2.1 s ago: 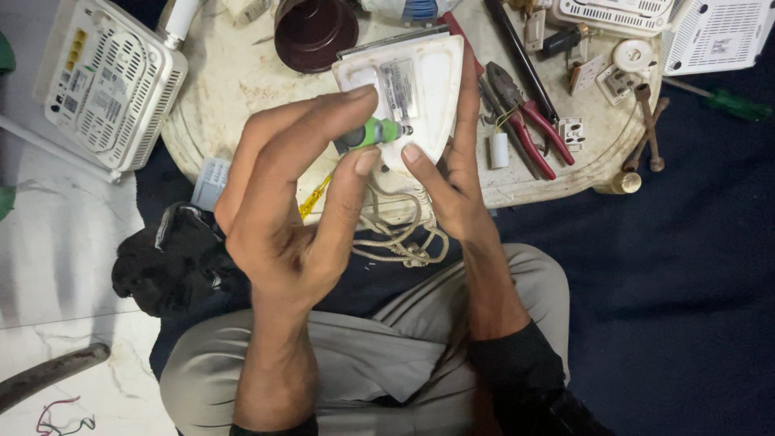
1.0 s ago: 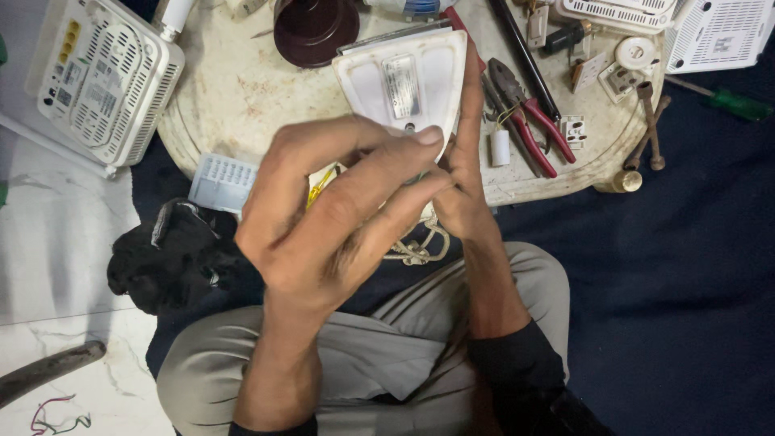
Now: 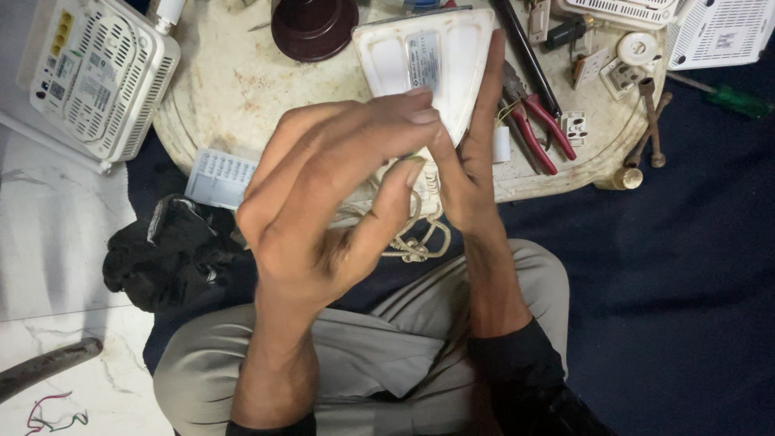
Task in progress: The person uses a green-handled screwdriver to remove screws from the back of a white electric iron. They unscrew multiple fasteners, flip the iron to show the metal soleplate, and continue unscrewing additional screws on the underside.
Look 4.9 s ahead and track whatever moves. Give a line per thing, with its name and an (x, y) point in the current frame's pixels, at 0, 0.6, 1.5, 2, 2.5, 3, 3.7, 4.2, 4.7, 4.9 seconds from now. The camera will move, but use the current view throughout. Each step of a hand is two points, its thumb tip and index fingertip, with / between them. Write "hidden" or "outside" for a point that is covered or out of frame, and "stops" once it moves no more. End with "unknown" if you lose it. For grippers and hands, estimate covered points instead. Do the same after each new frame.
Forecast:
bright green screwdriver: (412, 161) (387, 132) (315, 135) (308, 130) (318, 158) (325, 166) (315, 133) (318, 140) (326, 129) (322, 125)
white and red electric iron: (426, 80) (412, 92) (414, 98) (413, 100) (442, 104) (423, 106) (412, 102) (406, 99) stops
white iron back cover: (425, 70) (411, 86) (413, 92) (406, 95) (375, 73) (361, 80) (398, 86) (406, 101) (407, 92) (403, 95)
left hand: (422, 159)/(412, 124) (405, 144)/(349, 120) (295, 132)/(215, 117) (335, 93)/(300, 66) (331, 94)/(345, 102) (327, 91)/(346, 102) (364, 97)/(347, 85) (383, 124)/(346, 113) (387, 109)/(350, 48) (363, 88)/(351, 63)
right hand: (430, 124)/(494, 63) (415, 142)/(486, 59) (415, 147)/(489, 70) (388, 177)/(486, 70) (384, 187)/(484, 67) (389, 192)/(478, 74) (397, 188)/(472, 73) (406, 160)/(464, 76) (441, 135)/(477, 64) (442, 136)/(477, 65)

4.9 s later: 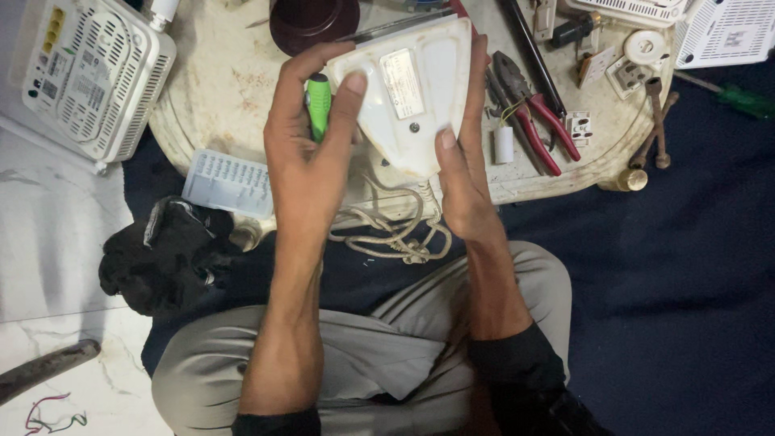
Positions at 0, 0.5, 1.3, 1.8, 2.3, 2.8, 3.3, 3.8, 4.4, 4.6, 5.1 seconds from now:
bright green screwdriver: (320, 122) (312, 116) (314, 119) (314, 114) (313, 114) (309, 111) (314, 110) (325, 112) (290, 182) (308, 180) (327, 181)
left hand: (363, 84)/(350, 57) (350, 80)/(344, 61) (354, 78)/(339, 61) (362, 83)/(345, 72) (370, 87)/(347, 75) (365, 88)/(345, 70) (366, 78)/(346, 67) (377, 86)/(352, 46) (317, 164)/(279, 152) (336, 167)/(297, 160) (353, 168)/(320, 166)
right hand: (444, 134)/(481, 61) (430, 141)/(467, 62) (433, 138)/(469, 63) (422, 144)/(468, 66) (419, 144)/(471, 64) (415, 146)/(469, 66) (413, 137)/(472, 60) (420, 131)/(487, 62) (417, 127)/(484, 64) (412, 131)/(477, 60) (414, 139)/(468, 61)

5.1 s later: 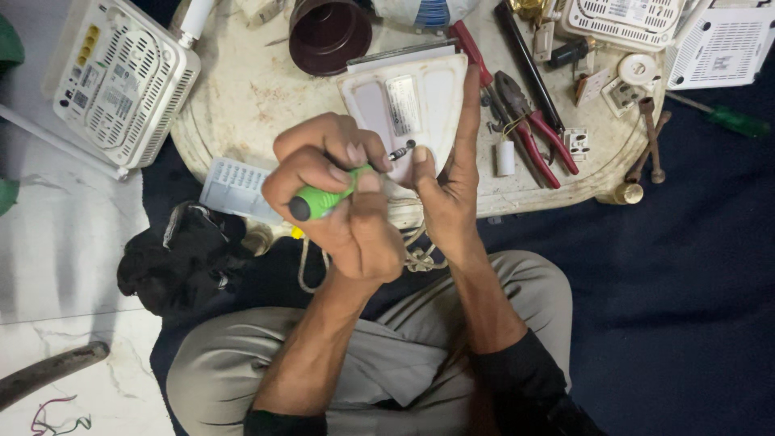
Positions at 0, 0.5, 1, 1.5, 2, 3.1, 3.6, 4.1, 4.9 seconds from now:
bright green screwdriver: (343, 188) (366, 193) (445, 175) (446, 157) hidden hidden (447, 197) (416, 167) hidden
white and red electric iron: (404, 109) (408, 109) (421, 100) (418, 96) (424, 89) (416, 103) (415, 104) (423, 100) (413, 106)
white iron back cover: (403, 111) (406, 110) (421, 101) (418, 97) (423, 89) (414, 104) (415, 105) (419, 98) (405, 104)
left hand: (365, 176)/(337, 173) (405, 165)/(375, 167) (451, 170)/(452, 131) (438, 177)/(439, 128) (442, 168)/(441, 131) (471, 173)/(446, 124) (480, 213)/(442, 171) (440, 168)/(426, 120) (432, 156)/(407, 126)
right hand: (419, 153)/(471, 83) (418, 144)/(476, 80) (422, 164)/(490, 75) (420, 157)/(487, 84) (418, 143)/(492, 80) (412, 140)/(486, 79) (409, 152)/(483, 80) (403, 156)/(494, 81) (398, 157)/(481, 87)

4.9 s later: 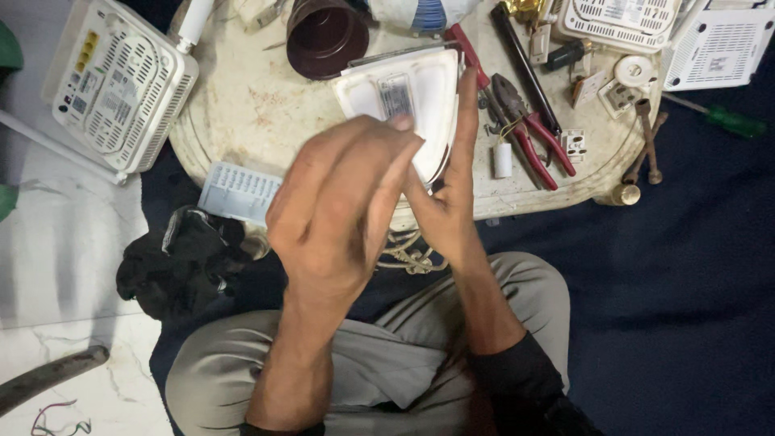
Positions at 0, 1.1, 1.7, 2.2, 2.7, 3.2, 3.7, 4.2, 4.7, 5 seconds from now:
bright green screwdriver: hidden hidden (391, 175) (392, 164) (389, 164) (387, 164) (389, 150) (388, 159) (388, 163) (360, 179)
left hand: (422, 155)/(395, 125) (411, 189)/(398, 151) (430, 186)/(395, 159) (418, 175)/(362, 154) (408, 168)/(393, 131) (419, 155)/(393, 118) (421, 157)/(368, 133) (416, 170)/(372, 129) (419, 171)/(362, 142) (413, 168)/(329, 143)
right hand: (391, 156)/(472, 86) (379, 172)/(458, 89) (382, 171)/(467, 86) (386, 168)/(469, 84) (389, 164)/(474, 83) (385, 167)/(471, 82) (391, 157)/(476, 77) (387, 164)/(475, 78) stops

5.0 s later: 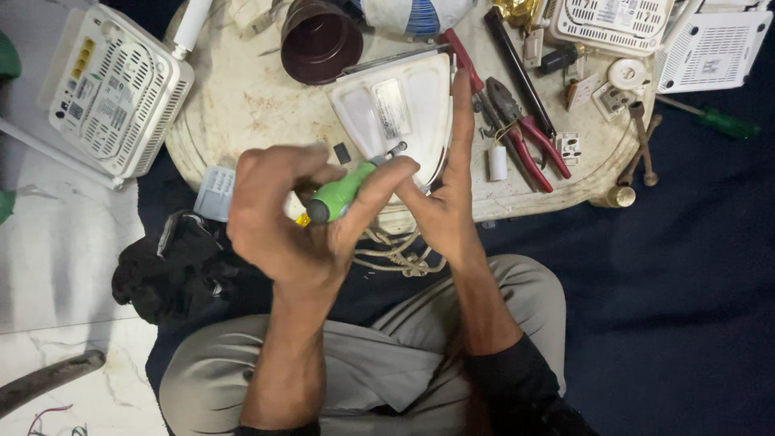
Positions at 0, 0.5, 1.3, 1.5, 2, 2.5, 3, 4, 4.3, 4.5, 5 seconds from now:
bright green screwdriver: (352, 184) (358, 194) (289, 127) (238, 101) (330, 135) (314, 126) (313, 130) (318, 138) stops
white and red electric iron: (400, 115) (396, 109) (404, 107) (409, 108) (406, 111) (412, 125) (399, 115) stops
white iron back cover: (392, 114) (390, 110) (399, 107) (406, 107) (400, 106) (382, 95) (388, 103) (399, 107) (400, 107) (400, 109) (395, 113)
left hand: (405, 173)/(321, 149) (406, 166)/(373, 131) (307, 132)/(276, 103) (262, 114)/(247, 72) (360, 118)/(357, 126) (340, 106)/(342, 113) (345, 113)/(342, 113) (361, 119)/(360, 123) (360, 122)/(359, 125) (362, 121)/(358, 124) (358, 122)/(352, 134)
right hand: (383, 170)/(467, 86) (389, 166)/(463, 86) (395, 154)/(473, 79) (399, 152)/(478, 82) (388, 168)/(475, 84) (372, 196)/(468, 86) (380, 195)/(464, 86) (405, 167)/(471, 89) (404, 166)/(471, 88) (402, 169)/(470, 89) (396, 171)/(464, 88)

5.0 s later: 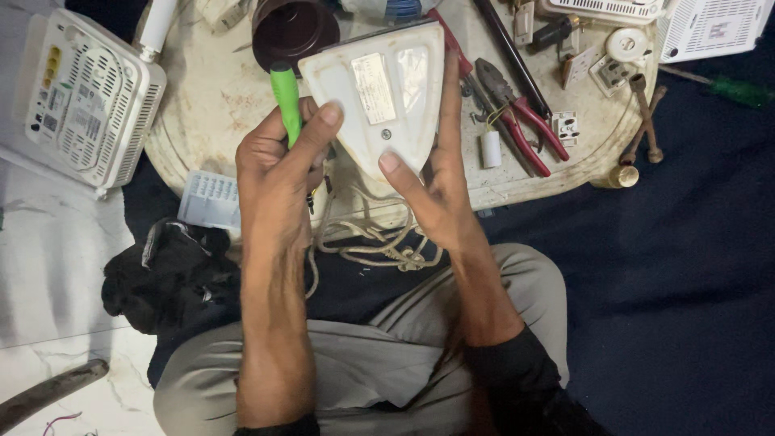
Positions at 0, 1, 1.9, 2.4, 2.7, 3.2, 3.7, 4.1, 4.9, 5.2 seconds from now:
bright green screwdriver: (293, 128) (289, 107) (303, 130) (309, 130) (301, 130) (323, 140) (332, 143) (331, 146) (315, 149) (298, 139)
white and red electric iron: (380, 97) (371, 101) (387, 115) (391, 116) (392, 112) (410, 101) (409, 94) (412, 95) (396, 96) (388, 106)
white iron back cover: (375, 98) (368, 104) (385, 127) (390, 128) (394, 121) (424, 117) (437, 122) (437, 128) (405, 129) (391, 124)
left hand: (334, 111)/(330, 124) (319, 104)/(309, 67) (334, 111)/(338, 93) (341, 114)/(344, 90) (343, 110)/(338, 87) (382, 124)/(359, 77) (398, 143)/(359, 82) (402, 143)/(348, 73) (369, 126)/(332, 82) (353, 115)/(336, 86)
right hand: (380, 161)/(451, 67) (373, 162)/(438, 78) (376, 163)/(443, 71) (370, 186)/(445, 67) (375, 166)/(451, 58) (389, 176)/(476, 56) (401, 180)/(478, 62) (399, 187)/(469, 63) (373, 182)/(439, 61) (367, 173)/(428, 56)

